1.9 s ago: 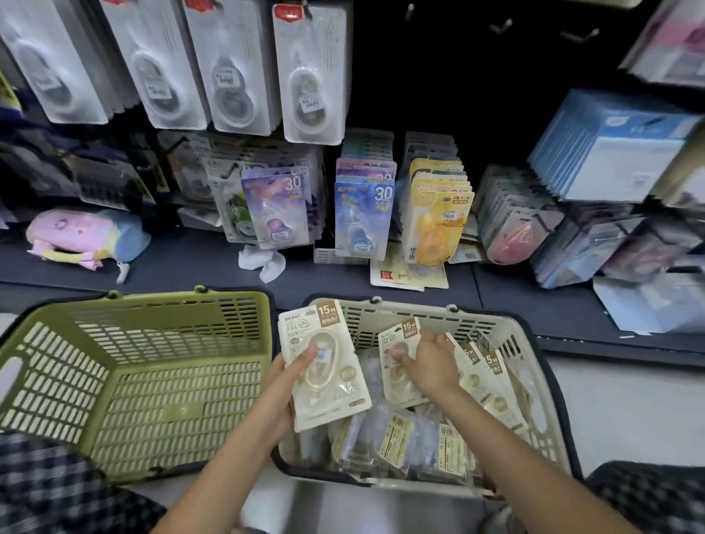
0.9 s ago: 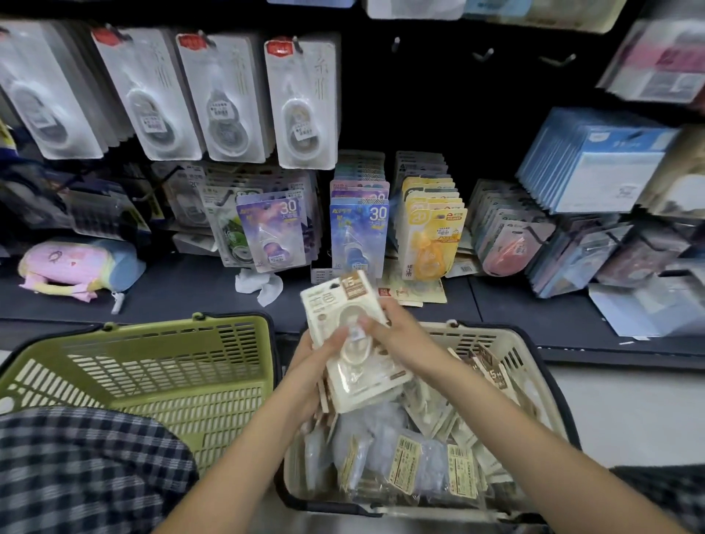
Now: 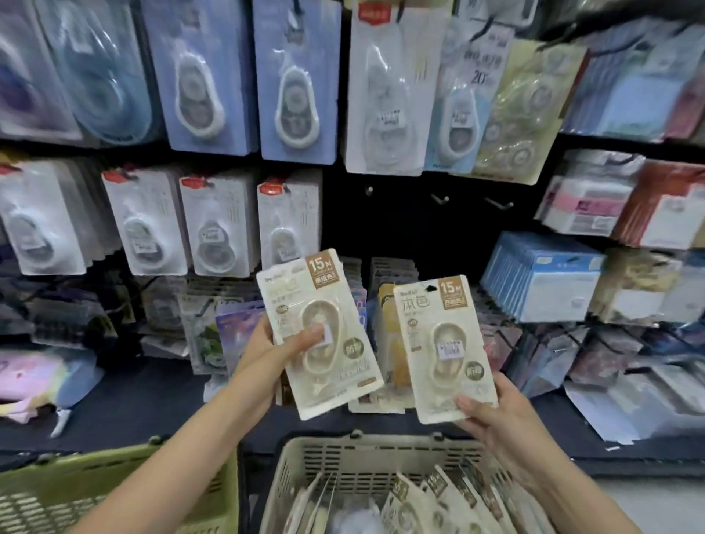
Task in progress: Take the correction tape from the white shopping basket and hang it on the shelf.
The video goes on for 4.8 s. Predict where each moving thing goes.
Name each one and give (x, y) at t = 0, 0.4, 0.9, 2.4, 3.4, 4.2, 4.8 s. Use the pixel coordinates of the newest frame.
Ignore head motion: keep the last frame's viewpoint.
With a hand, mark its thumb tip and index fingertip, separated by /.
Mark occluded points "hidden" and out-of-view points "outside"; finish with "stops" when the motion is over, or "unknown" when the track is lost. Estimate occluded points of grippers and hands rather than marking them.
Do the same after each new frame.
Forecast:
cream correction tape pack: hidden hidden hidden (316, 258) (359, 178) stops
cream correction tape pack: (318, 333) (251, 271) (292, 261) hidden hidden hidden hidden
cream correction tape pack: (445, 349) (370, 239) (364, 226) (362, 200) hidden hidden hidden
cream correction tape pack: hidden hidden hidden (272, 242) (329, 262) (363, 262) (376, 243)
left hand: (326, 335)/(308, 307) (250, 271)/(245, 246) (298, 254)/(284, 237) (307, 252)/(293, 241) (329, 247)/(322, 236) (350, 277)/(337, 256) (313, 264)/(300, 237)
right hand: (453, 399)/(457, 378) (375, 287)/(375, 270) (380, 267)/(407, 257) (323, 249)/(345, 245) (331, 243)/(346, 236) (369, 241)/(389, 236) (381, 233)/(390, 232)

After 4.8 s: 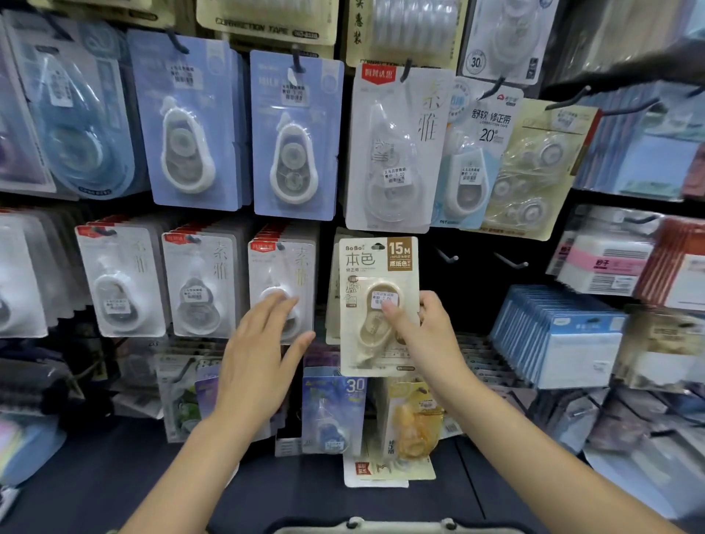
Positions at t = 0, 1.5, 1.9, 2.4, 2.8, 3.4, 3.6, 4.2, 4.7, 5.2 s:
cream correction tape pack: (379, 307) (359, 286) stops
left hand: (308, 332)/(294, 298) outside outside outside outside outside outside outside outside outside/(377, 513)
right hand: (385, 297)/(395, 295) outside outside outside outside outside outside outside outside outside

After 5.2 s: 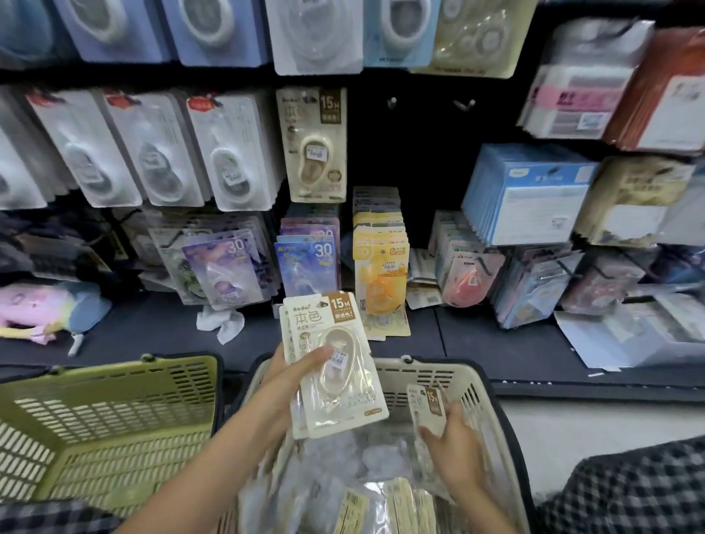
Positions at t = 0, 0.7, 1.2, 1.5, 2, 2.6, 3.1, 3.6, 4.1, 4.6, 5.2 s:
cream correction tape pack: (289, 369) (141, 176) (155, 184) (170, 169) (156, 114) (190, 122) (206, 184) (246, 183) (310, 168) (314, 157) (314, 157)
cream correction tape pack: hidden hidden hidden (172, 177) (190, 190) (211, 197) (302, 160) (290, 104) hidden hidden hidden
cream correction tape pack: (335, 363) (193, 192) (202, 192) (222, 192) (305, 160) (285, 123) hidden hidden hidden hidden hidden
cream correction tape pack: (431, 424) (295, 158) (307, 143) (285, 117) hidden hidden hidden hidden hidden hidden hidden
cream correction tape pack: hidden hidden hidden hidden hidden hidden hidden hidden hidden (430, 417) (449, 433)
left hand: (337, 354)/(326, 335) (196, 186)/(186, 168) (205, 187)/(195, 168) (212, 178)/(214, 165) (194, 180)/(187, 163) (212, 176)/(210, 171) (198, 178)/(196, 168) (239, 181)/(235, 168) (251, 195)/(228, 150) (278, 247)/(272, 223) (334, 489)/(337, 473)
right hand: (418, 426)/(436, 413) (305, 120)/(321, 114) (313, 127)/(350, 111) (224, 175)/(249, 169) (316, 142)/(330, 143) (220, 185)/(244, 187) (315, 138)/(327, 144) (255, 145)/(279, 136) (304, 142)/(326, 139) (350, 220)/(373, 215) (478, 450)/(474, 454)

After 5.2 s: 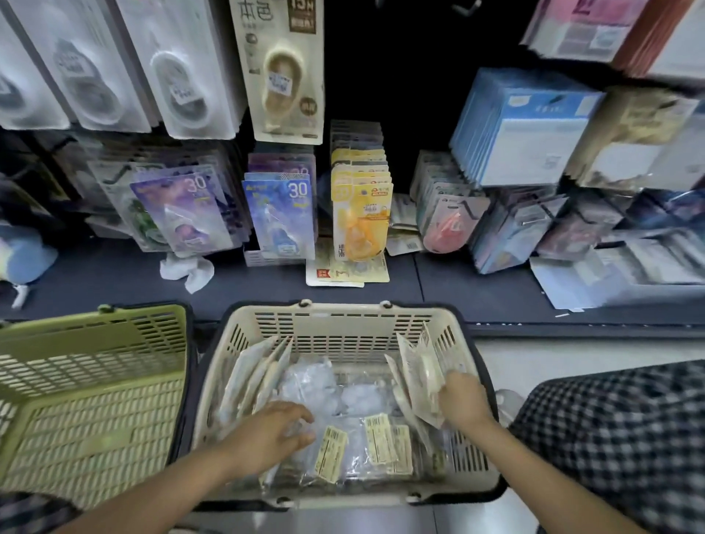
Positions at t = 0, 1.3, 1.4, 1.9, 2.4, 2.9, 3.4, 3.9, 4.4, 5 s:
cream correction tape pack: (427, 374) (317, 377) (319, 375) hidden hidden hidden hidden hidden hidden (8, 28)
cream correction tape pack: (413, 380) (416, 335) (377, 324) (312, 372) (217, 344) hidden hidden hidden hidden hidden
cream correction tape pack: (405, 402) (405, 402) (405, 402) (403, 381) (300, 316) (128, 342) (150, 349) (214, 284) (199, 151) (103, 73)
cream correction tape pack: (275, 374) (275, 374) (275, 374) (275, 374) (275, 374) (275, 374) (269, 388) (321, 260) (281, 180) (274, 82)
left hand: (314, 430)/(317, 415) (304, 346)/(321, 346) (300, 342)/(324, 343) (312, 363)/(316, 353) (198, 320)/(234, 316) (125, 334)/(148, 319) (146, 340)/(169, 325) (224, 277)/(208, 262) (229, 141)/(213, 132) (134, 76)/(84, 47)
right hand: (453, 389)/(448, 392) (452, 340)/(446, 344) (416, 335)/(407, 350) (392, 393)/(409, 389) (310, 307)/(315, 303) (268, 341)/(283, 358) (283, 374)/(281, 385) (350, 279)/(341, 281) (284, 132)/(305, 139) (281, 31)/(309, 40)

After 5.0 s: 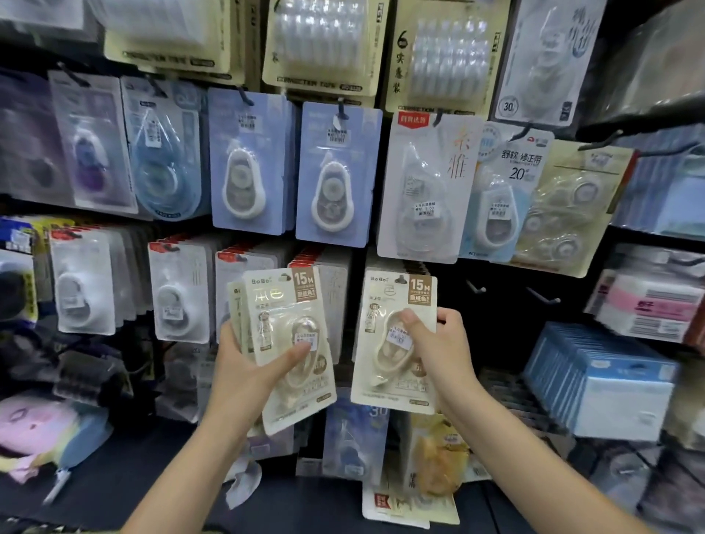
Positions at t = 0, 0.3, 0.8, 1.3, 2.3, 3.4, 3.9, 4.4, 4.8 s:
cream correction tape pack: (236, 314) (243, 324) (246, 319) (250, 314) (310, 353) (390, 302) stops
cream correction tape pack: hidden hidden (300, 374) (295, 362) (391, 315) hidden hidden hidden hidden
cream correction tape pack: (289, 348) (299, 356) (360, 347) (395, 320) hidden hidden hidden hidden hidden
cream correction tape pack: (394, 340) (392, 318) (405, 284) hidden hidden hidden hidden hidden hidden
left hand: (308, 349)/(266, 313) (311, 354)/(276, 326) (321, 367)/(294, 333) (309, 360)/(284, 330) (317, 341)/(303, 327) (331, 389)/(324, 363) outside outside outside
right hand: (404, 306)/(421, 309) (397, 302)/(419, 312) (371, 331)/(374, 338) (397, 317)/(426, 321) (399, 301)/(416, 314) (399, 356)/(419, 358) outside outside outside

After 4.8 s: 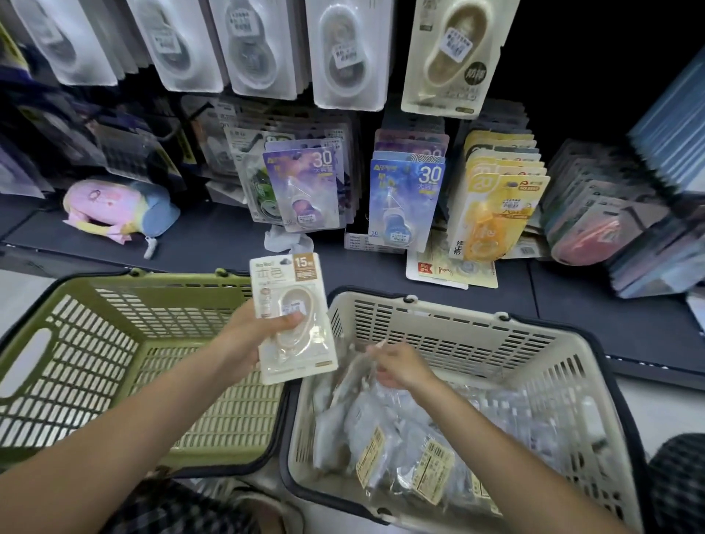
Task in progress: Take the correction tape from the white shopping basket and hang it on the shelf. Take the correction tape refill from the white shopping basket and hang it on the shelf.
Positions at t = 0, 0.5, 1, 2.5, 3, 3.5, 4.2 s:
cream correction tape pack: (293, 317) (277, 317) (352, 229) (484, 31) (445, 33) (435, 86) (435, 86)
cream correction tape pack: (355, 374) (361, 362) (414, 234) hidden hidden hidden hidden
clear bag of correction tape refills: (372, 444) (372, 444) hidden hidden hidden (397, 421) (398, 428)
left hand: (304, 321)/(302, 301) (287, 318)/(284, 301) (384, 231)/(377, 213) (415, 44)/(381, 6) (394, 72)/(371, 49) (380, 393)/(386, 410) (396, 450)/(366, 425)
right hand: (366, 343)/(369, 362) (378, 370)/(374, 365) (428, 246)/(417, 244) outside (446, 68)/(469, 86) (396, 415)/(399, 432) (427, 460)/(421, 411)

